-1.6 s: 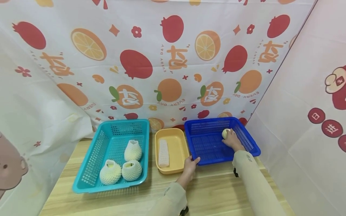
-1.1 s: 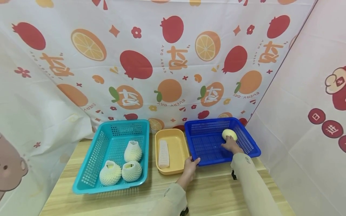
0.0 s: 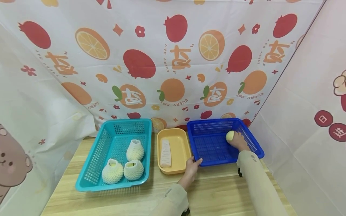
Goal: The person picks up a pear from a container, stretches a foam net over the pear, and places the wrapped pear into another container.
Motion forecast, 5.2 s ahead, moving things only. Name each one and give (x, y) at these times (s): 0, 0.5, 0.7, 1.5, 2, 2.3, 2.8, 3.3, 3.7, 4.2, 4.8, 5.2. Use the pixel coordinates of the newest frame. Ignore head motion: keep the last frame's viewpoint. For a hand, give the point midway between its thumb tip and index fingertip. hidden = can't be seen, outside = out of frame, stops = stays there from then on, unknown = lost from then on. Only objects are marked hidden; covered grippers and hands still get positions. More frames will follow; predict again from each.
yellow pear: (232, 137) (230, 139) (231, 139) (231, 143) (231, 148) (228, 150) (217, 153) (210, 155) (207, 155) (208, 154) (209, 149) (207, 147)
left hand: (192, 158) (191, 158) (191, 158) (191, 158) (191, 158) (191, 158) (191, 158) (191, 159) (191, 158) (191, 159) (190, 158) (185, 155)
right hand: (223, 137) (222, 139) (221, 139) (221, 141) (218, 149) (215, 150) (207, 147) (201, 155) (198, 155) (199, 155) (198, 148) (197, 145)

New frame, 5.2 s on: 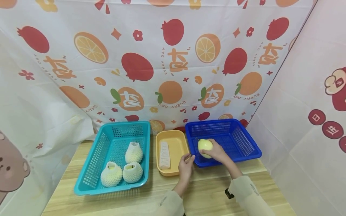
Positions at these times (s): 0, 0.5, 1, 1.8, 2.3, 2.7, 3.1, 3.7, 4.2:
yellow pear: (205, 148) (195, 155) (182, 171) (177, 190) (175, 191) (175, 191) (175, 190) (173, 190) (177, 190)
left hand: (183, 156) (180, 158) (169, 170) (169, 191) (167, 193) (166, 193) (162, 186) (163, 186) (166, 192)
right hand: (195, 146) (184, 153) (172, 168) (166, 192) (165, 192) (165, 192) (168, 189) (164, 190) (168, 190)

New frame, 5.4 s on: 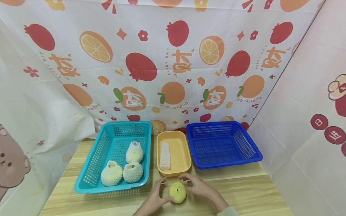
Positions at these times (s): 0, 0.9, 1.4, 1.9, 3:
white foam net sleeve: (165, 155) (165, 155) (165, 156) (167, 151) (174, 155)
left hand: (160, 187) (151, 167) stops
right hand: (173, 184) (161, 162) (160, 162) (163, 159) (169, 165)

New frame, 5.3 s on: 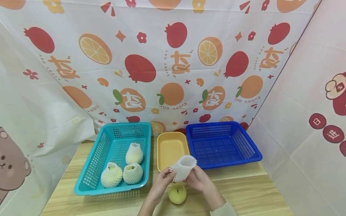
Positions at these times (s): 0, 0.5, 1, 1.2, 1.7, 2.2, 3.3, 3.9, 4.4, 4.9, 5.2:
white foam net sleeve: (183, 169) (180, 164) (179, 171) (179, 179) (179, 190) (177, 192) stops
left hand: (168, 171) (163, 165) (159, 168) (161, 174) (159, 183) unknown
right hand: (175, 163) (171, 168) (178, 164) (176, 171) (174, 180) (175, 184) (177, 185) (178, 186) (183, 186) (173, 192) (173, 193)

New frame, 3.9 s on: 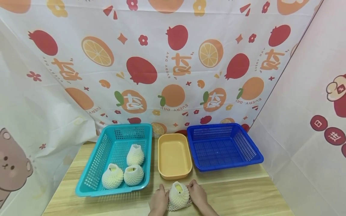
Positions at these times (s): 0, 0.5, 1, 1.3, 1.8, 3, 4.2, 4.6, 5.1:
yellow pear: (179, 196) (179, 196) (180, 194) (179, 195) (179, 193) (178, 169) (179, 169) (175, 166) (178, 167)
white foam net sleeve: (179, 196) (178, 196) (179, 195) (179, 195) (179, 193) (178, 170) (179, 169) (175, 168) (178, 169)
left hand: (157, 192) (160, 196) (169, 195) (169, 196) (169, 195) (164, 169) (170, 174) (164, 170) (166, 171)
right hand: (179, 188) (184, 188) (174, 193) (174, 194) (173, 193) (174, 170) (175, 172) stops

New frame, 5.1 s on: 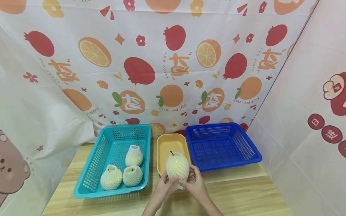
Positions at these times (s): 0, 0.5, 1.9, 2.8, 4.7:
yellow pear: (177, 167) (179, 170) (173, 171) (178, 172) (131, 166)
white foam net sleeve: (177, 169) (179, 172) (173, 173) (178, 173) (134, 167)
left hand: (165, 172) (166, 174) (162, 168) (166, 173) (120, 164)
right hand: (174, 173) (175, 172) (177, 169) (174, 170) (136, 172)

